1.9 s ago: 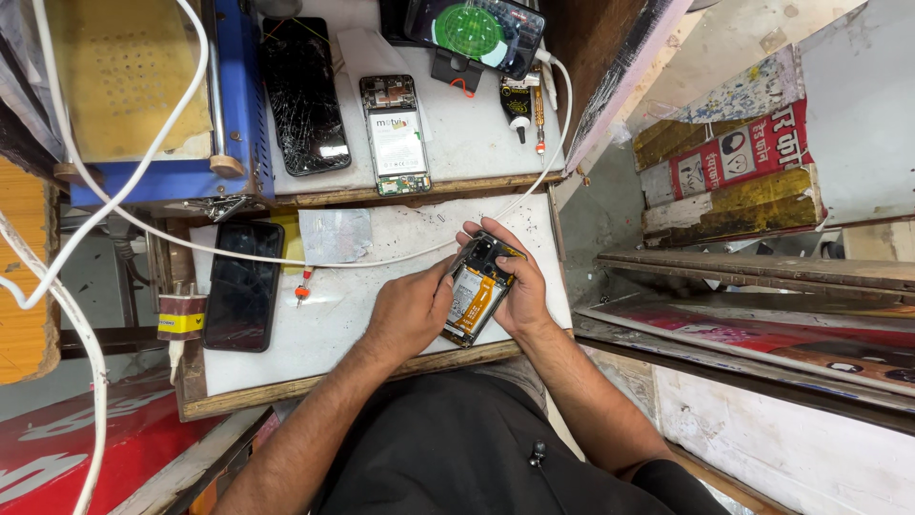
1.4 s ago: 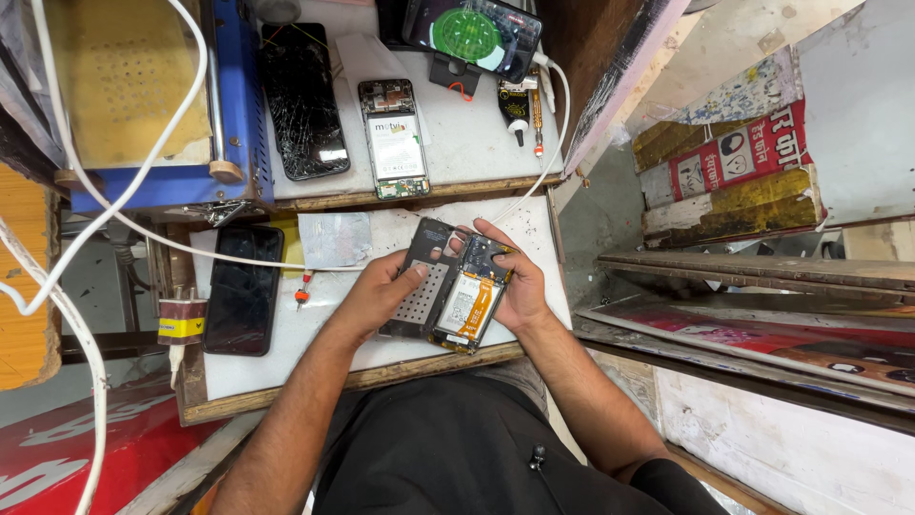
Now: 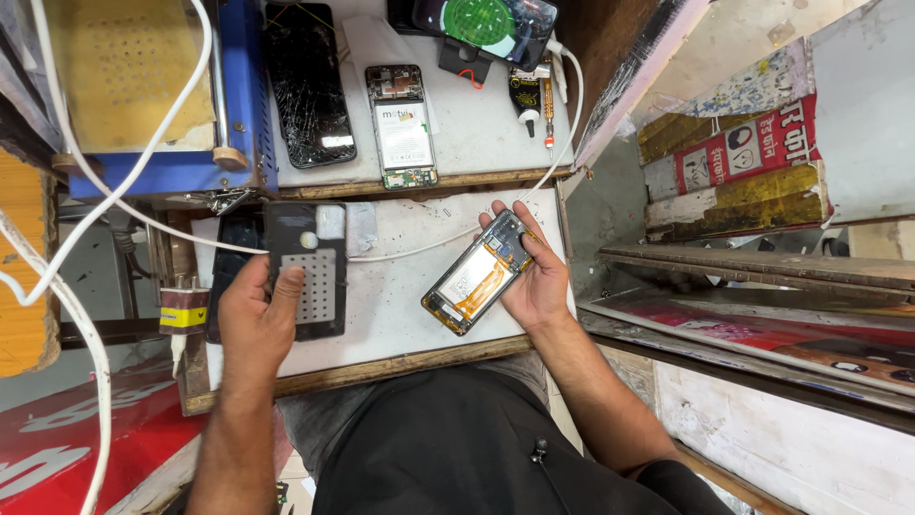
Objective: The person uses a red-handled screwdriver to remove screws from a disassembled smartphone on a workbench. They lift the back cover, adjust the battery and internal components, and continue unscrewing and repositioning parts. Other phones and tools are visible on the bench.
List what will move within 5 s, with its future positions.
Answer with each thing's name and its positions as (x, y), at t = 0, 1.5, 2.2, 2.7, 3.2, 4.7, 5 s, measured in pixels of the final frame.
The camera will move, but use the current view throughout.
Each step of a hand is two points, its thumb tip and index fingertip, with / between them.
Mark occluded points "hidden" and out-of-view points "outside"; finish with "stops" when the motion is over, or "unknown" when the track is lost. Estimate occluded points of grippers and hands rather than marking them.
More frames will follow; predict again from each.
opened smartphone with orange ribbon cable: (479, 272) (417, 291) (429, 288) (429, 289) (437, 282) stops
dark gray perforated phone back cover: (307, 270) (331, 298) stops
red-handled screwdriver: (311, 273) (311, 273) (293, 254) (262, 300) (350, 308) (345, 279) (321, 300)
left hand: (300, 266)/(300, 257) (326, 289)/(323, 259) (318, 239)/(297, 238) (272, 306)/(259, 291) (359, 284)/(358, 268) (349, 264)/(336, 247) (319, 263)/(323, 248)
right hand: (524, 235)/(512, 199) (459, 267)/(458, 242) (463, 310)/(459, 260) (471, 316)/(457, 267) (482, 309)/(470, 272) (613, 212)/(600, 233) (630, 227)/(648, 210)

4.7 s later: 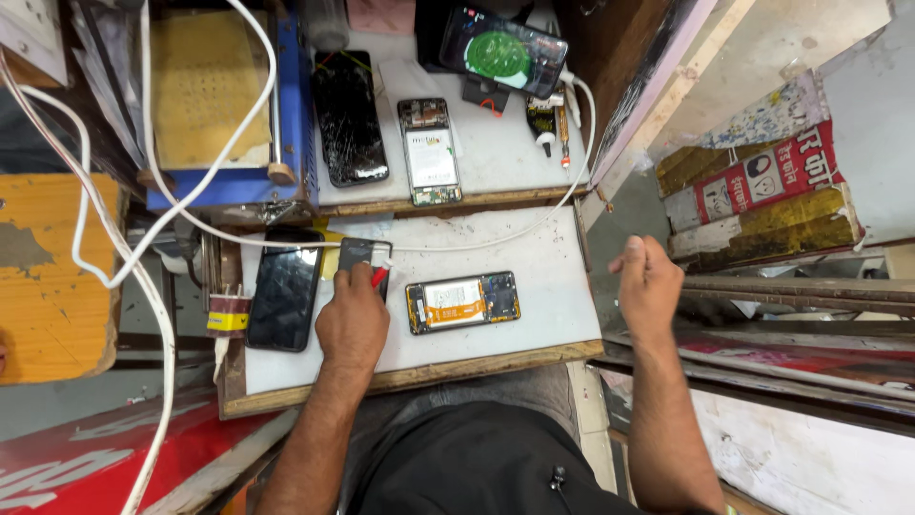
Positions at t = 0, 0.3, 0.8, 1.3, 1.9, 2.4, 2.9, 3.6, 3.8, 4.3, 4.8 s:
red-handled screwdriver: (379, 276) (345, 269) (384, 288) (383, 285) (391, 285) (400, 287) (398, 280) (396, 271) hidden hidden hidden
white charging cable: (407, 249) (407, 249) (407, 249) (407, 249) (407, 249) (407, 249) (407, 249) (408, 245) (412, 222) stops
left hand: (376, 289)/(365, 272) (350, 284)/(354, 271) (397, 285)/(374, 258) (396, 280)/(375, 253) (400, 286)/(389, 260) (406, 285)/(390, 279) (413, 283)/(417, 266) (409, 280)/(395, 257) (408, 282)/(402, 262) (411, 284)/(407, 260) (409, 283)/(407, 272)
right hand: (634, 234)/(622, 256) (652, 250)/(669, 233) (594, 261)/(590, 251) (427, 344)/(414, 332) (428, 344)/(415, 332) (427, 342)/(416, 332) (428, 339)/(417, 330) (409, 248)/(410, 238) (413, 226)/(415, 217) (436, 295)/(430, 281) (422, 299)/(418, 281)

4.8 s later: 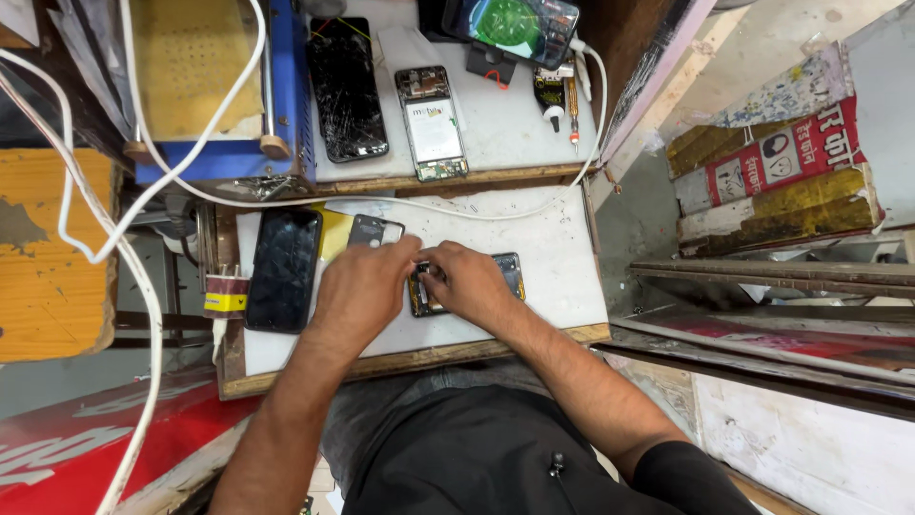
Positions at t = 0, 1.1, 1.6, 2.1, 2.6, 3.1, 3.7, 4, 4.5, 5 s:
red-handled screwdriver: hidden (336, 268) (362, 283) (358, 282) (359, 282) (361, 283) (325, 296) (353, 287) (395, 260) hidden
left hand: (411, 264)/(409, 253) (352, 264)/(327, 230) (381, 301)/(349, 272) (376, 300)/(343, 272) (378, 300)/(347, 274) (377, 300)/(347, 275) (340, 294)/(312, 254) (374, 276)/(344, 264) (418, 253)/(397, 234) (422, 269)/(419, 247)
right hand: (424, 280)/(421, 262) (417, 279)/(410, 266) (419, 273)/(412, 256) (413, 274)/(407, 260) (423, 275)/(408, 252) (411, 270)/(400, 251) (378, 274)/(368, 260) (456, 252)/(443, 245) (438, 331)/(427, 304) (436, 331)/(424, 304)

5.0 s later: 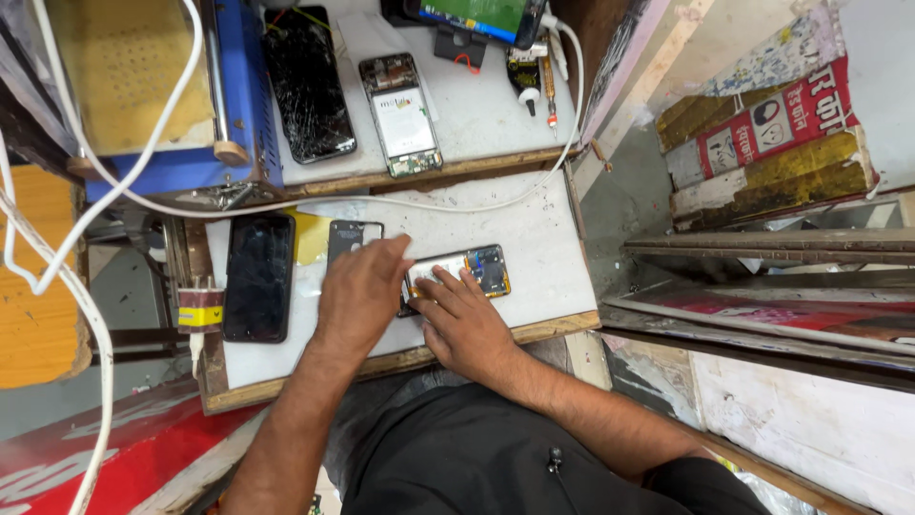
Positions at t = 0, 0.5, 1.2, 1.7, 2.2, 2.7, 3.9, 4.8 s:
red-handled screwdriver: hidden hidden hidden hidden (392, 245) (391, 241) (304, 280) (311, 300)
left hand: (409, 265)/(403, 243) (407, 262)/(404, 239) (409, 256)/(412, 229) (405, 253)/(409, 226) (404, 250)/(389, 217) (402, 248)/(384, 217) (324, 277)/(285, 255) (333, 296)/(293, 276)
right hand: (428, 326)/(414, 300) (428, 325)/(414, 296) (431, 315)/(421, 295) (418, 270)/(417, 251) (412, 270)/(412, 252) (412, 272)/(410, 256) (424, 265)/(412, 256) (405, 266)/(399, 245)

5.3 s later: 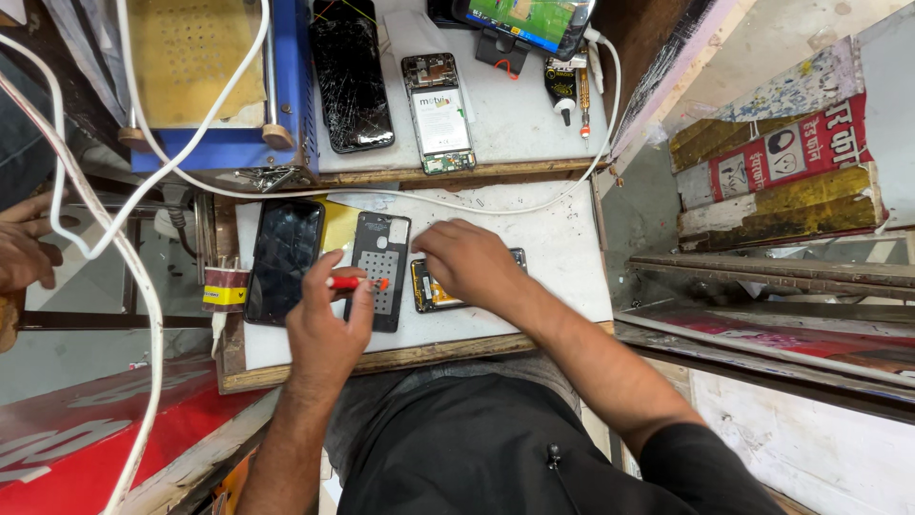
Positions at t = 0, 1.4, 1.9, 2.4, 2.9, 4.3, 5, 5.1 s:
red-handled screwdriver: (350, 283) hidden hidden (400, 265) hidden (373, 271) (349, 285) (371, 287)
left hand: (365, 285)/(337, 255) (414, 277)/(412, 254) (412, 272)/(393, 269) (408, 272)/(390, 257) (411, 270)/(394, 251) (391, 272)/(370, 250) (368, 281)/(340, 258) (387, 286)/(361, 259)
right hand: (431, 258)/(418, 251) (437, 321)/(430, 288) (431, 333)/(420, 306) unknown

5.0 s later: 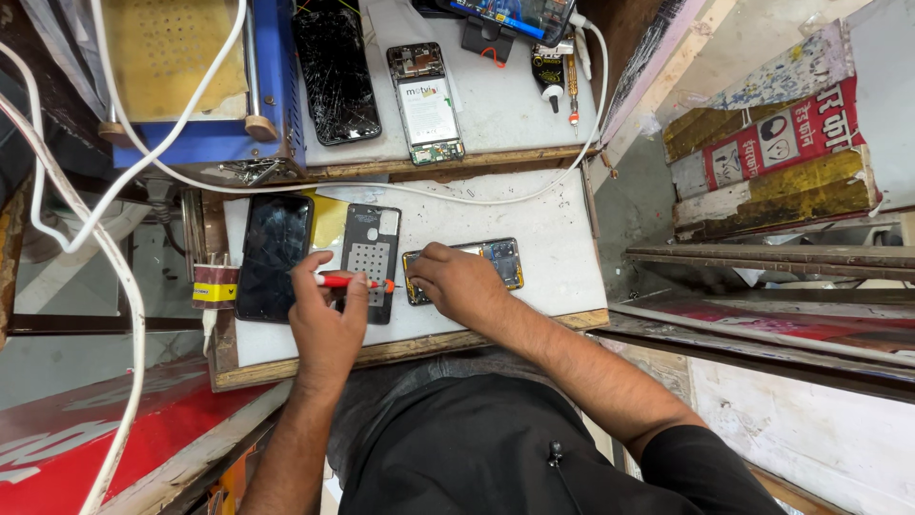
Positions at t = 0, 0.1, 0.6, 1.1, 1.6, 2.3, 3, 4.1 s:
red-handled screwdriver: (343, 282) (365, 283) (386, 285) (393, 278) (400, 271) (401, 270) (401, 269) (411, 273)
left hand: (362, 278)/(333, 255) (381, 281)/(354, 255) (399, 284)/(381, 257) (419, 292)/(432, 266) (406, 279)/(394, 254) (421, 283)/(422, 259) (410, 276)/(401, 247) (409, 280)/(406, 254)
right hand: (418, 281)/(412, 272) (422, 271)/(415, 262) (440, 343)/(427, 336) (439, 345)/(421, 332) (438, 340)/(423, 333) (464, 305)/(453, 252) (460, 298)/(457, 254) (435, 314)/(427, 284)

